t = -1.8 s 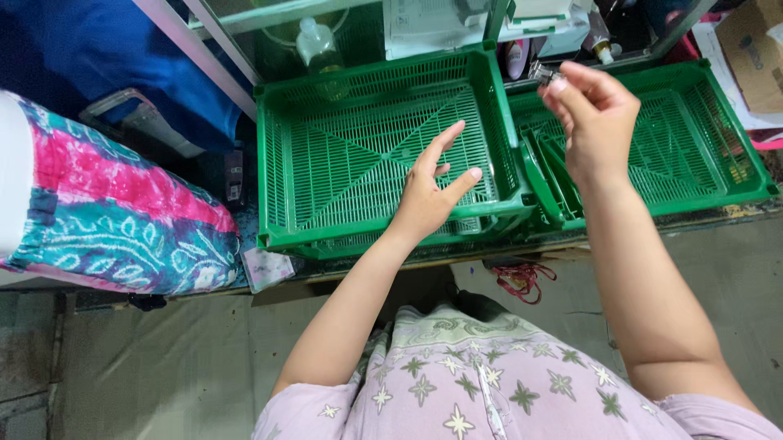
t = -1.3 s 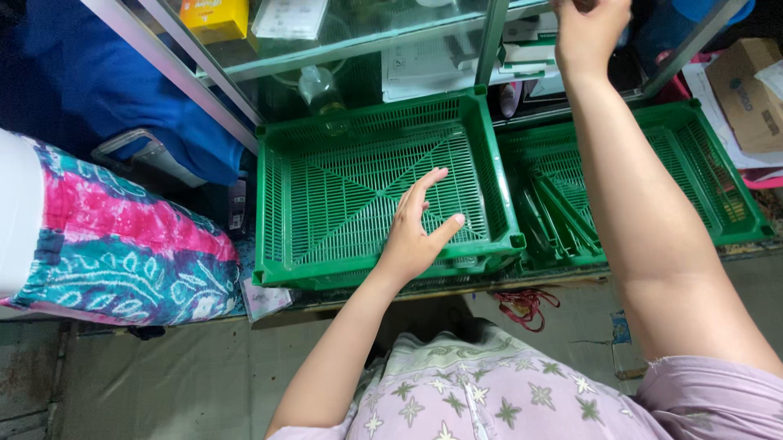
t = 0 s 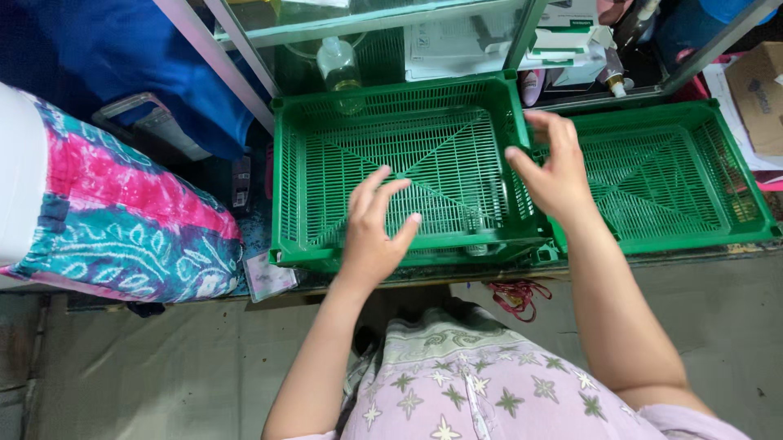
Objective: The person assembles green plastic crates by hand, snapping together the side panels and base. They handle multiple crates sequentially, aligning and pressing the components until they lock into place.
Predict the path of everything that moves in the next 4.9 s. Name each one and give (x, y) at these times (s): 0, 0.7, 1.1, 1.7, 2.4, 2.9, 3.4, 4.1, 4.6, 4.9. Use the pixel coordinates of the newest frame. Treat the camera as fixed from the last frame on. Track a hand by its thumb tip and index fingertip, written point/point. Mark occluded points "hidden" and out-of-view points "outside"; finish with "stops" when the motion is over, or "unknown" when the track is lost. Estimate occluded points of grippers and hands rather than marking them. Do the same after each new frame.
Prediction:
green plastic crate tray: (401, 174) (410, 168) (437, 157) (557, 163) (632, 186) (633, 192) (630, 165) stops
green plastic crate tray: (422, 259) (422, 259) (422, 259) (422, 259) (422, 259) (422, 259) (422, 259) (422, 259) (336, 252) (321, 250)
left hand: (417, 218)/(404, 183) (317, 218)/(282, 200) (305, 216)/(290, 183) (444, 219)/(440, 180) (565, 226)/(559, 205) (545, 221)/(544, 212) (489, 219)/(491, 208) (377, 286)/(375, 278) (337, 286)/(315, 259) (333, 279)/(327, 248)
right hand: (511, 155)/(528, 117) (539, 197)/(545, 181) (583, 195)/(587, 183) (681, 235)/(753, 231) (663, 241)/(739, 245) (656, 241)/(728, 247) (646, 237)/(729, 233) (435, 264)/(427, 242) (328, 291)/(329, 267) (312, 284)/(320, 271)

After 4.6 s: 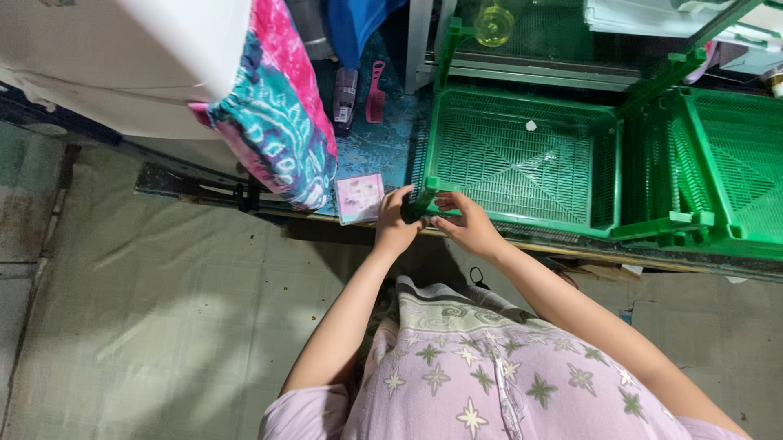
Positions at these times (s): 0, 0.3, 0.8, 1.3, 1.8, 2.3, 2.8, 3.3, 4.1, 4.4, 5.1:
green plastic crate tray: (524, 165) (517, 162) (513, 152) (509, 155) (509, 158) (516, 157) (518, 157) (522, 160) (522, 164) (524, 161) (511, 156)
green plastic corner post: (425, 196) (423, 194) (423, 188) (425, 189) (442, 188) (454, 213) (461, 188) (465, 191) (457, 184) (442, 191) (415, 189)
left hand: (423, 222)/(410, 189) (423, 213)/(428, 179) (426, 213)/(429, 178) (426, 216)/(427, 185) (436, 211)/(439, 180) (434, 208)/(441, 189) (441, 227)/(445, 181) (442, 221)/(448, 182) (440, 216)/(448, 181) (437, 216)/(443, 186) (429, 214)/(419, 176)
right hand: (434, 220)/(437, 197) (413, 210)/(421, 200) (415, 207)/(419, 198) (418, 231)/(423, 231) (432, 225)/(436, 206) (439, 220)/(441, 209) (443, 225)/(443, 206) (440, 220)/(443, 201) (438, 224)/(434, 194) (436, 220)/(432, 199) (425, 223)/(426, 175)

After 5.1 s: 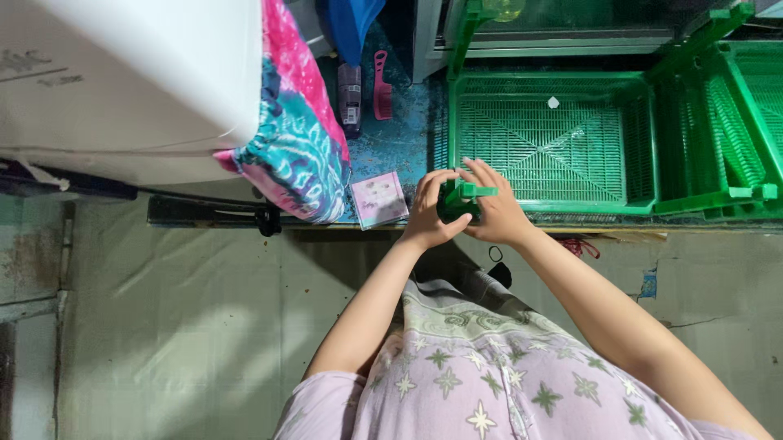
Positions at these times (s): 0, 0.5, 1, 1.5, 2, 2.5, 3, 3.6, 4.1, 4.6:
green plastic corner post: (461, 196) (461, 196) (458, 209) (456, 208) (418, 179) (417, 143) (415, 166) (420, 166) (517, 147) outside
left hand: (468, 215)/(455, 176) (473, 193)/(477, 185) (472, 193)/(466, 201) (469, 194)/(464, 200) (453, 170)/(445, 192) (432, 163)/(425, 152) (423, 175)/(408, 160) (429, 173)/(411, 157) (536, 157)/(516, 137) (749, 187)/(736, 162)
right hand: (463, 224)/(460, 174) (435, 211)/(428, 178) (436, 212)/(426, 175) (433, 211)/(425, 176) (437, 210)/(426, 172) (437, 226)/(435, 165) (456, 236)/(470, 182) (501, 237)/(523, 193) (578, 236)/(594, 207) (779, 211)/outside

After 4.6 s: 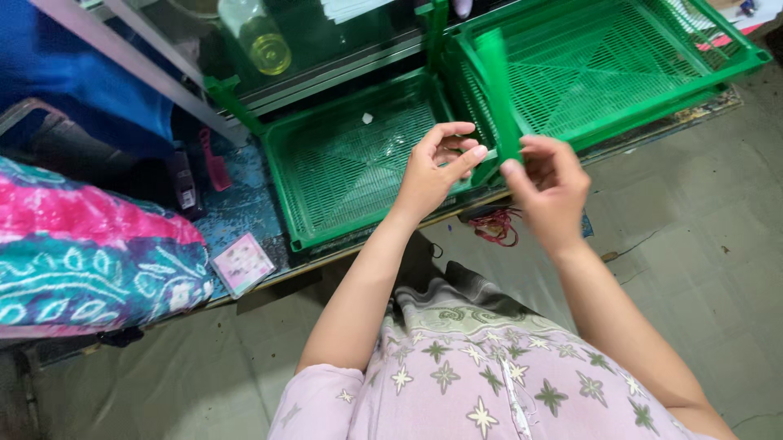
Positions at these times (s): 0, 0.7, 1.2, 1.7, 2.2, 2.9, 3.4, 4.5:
green plastic crate tray: (361, 161) (366, 161) (351, 171) stops
green plastic corner post: (500, 100) (548, 101) (544, 87) stops
green plastic corner post: (482, 171) (482, 171) (482, 171) (472, 190) (476, 199) (480, 206) (487, 185) (482, 195)
left hand: (480, 153)/(471, 130) (464, 200)/(461, 179) (445, 217)/(444, 200) (457, 226)/(462, 170) (459, 195)/(460, 179) (462, 195)/(460, 184) (467, 199)/(462, 183) (462, 193)/(459, 179)
right hand: (508, 166)/(525, 141) (552, 116)/(571, 107) (499, 191)/(513, 165) (444, 202)/(451, 201) (445, 192)/(461, 206) (450, 196)/(462, 210) (454, 192)/(463, 202) (452, 193)/(456, 204)

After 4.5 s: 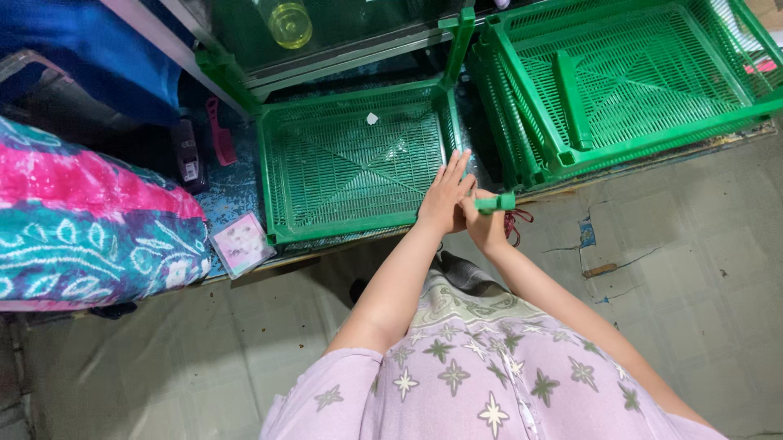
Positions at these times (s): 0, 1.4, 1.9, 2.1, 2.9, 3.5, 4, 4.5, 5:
green plastic corner post: (493, 203) (494, 186) (489, 218) (506, 198) (483, 222) (501, 215) (501, 213) (616, 131) (597, 76)
left hand: (473, 198)/(471, 184) (472, 206)/(472, 179) (463, 197)/(470, 180) (474, 214)/(471, 185) (470, 195)/(470, 185) (470, 210)/(470, 188) (470, 215)/(471, 191) (477, 228)/(476, 187) (465, 224)/(477, 183)
right hand: (462, 197)/(465, 209) (460, 189)/(471, 203) (460, 206)/(471, 218) (465, 197)/(474, 210) (458, 213)/(467, 222) (464, 208)/(471, 221) (465, 208)/(471, 220) (547, 161)/(555, 163) (597, 112)/(611, 73)

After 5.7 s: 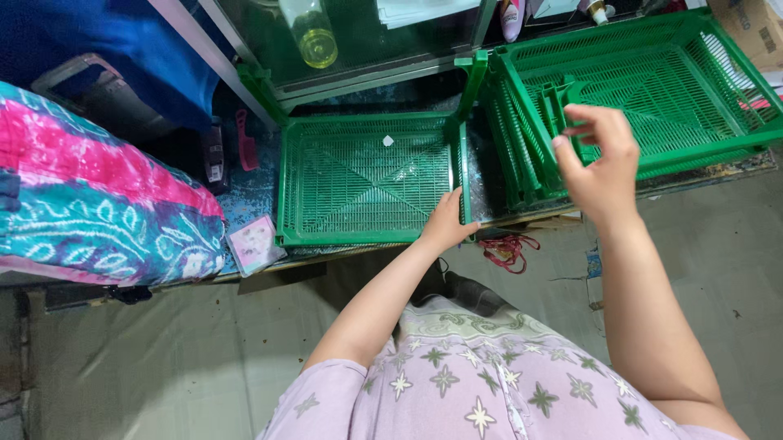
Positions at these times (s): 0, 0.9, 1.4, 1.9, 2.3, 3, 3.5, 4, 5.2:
green plastic crate tray: (373, 181) (359, 205) (358, 216) (346, 222) (352, 219) (347, 208) (339, 193) (350, 177) (350, 171)
green plastic corner post: (471, 86) (483, 164) (481, 188) (472, 223) (433, 276) (362, 294) (296, 294) (263, 252) (245, 245)
green plastic corner post: (263, 94) (278, 92) (290, 99) hidden hidden (445, 127) (462, 133) (467, 186) (473, 208)
left hand: (479, 226)/(458, 184) (439, 296)/(439, 253) (424, 300)/(425, 268) (387, 314)/(399, 288) (328, 296)/(342, 281) (385, 294)/(353, 271) (319, 288)/(291, 283) (290, 253)/(275, 242) (461, 213)/(459, 169)
right hand: (560, 140)/(570, 112) (480, 190)/(500, 149) (478, 190)/(479, 172) (464, 232)/(468, 213) (422, 286)/(433, 278) (367, 318)/(371, 300) (430, 230)/(434, 200) (450, 212)/(468, 179) (441, 202)/(453, 216)

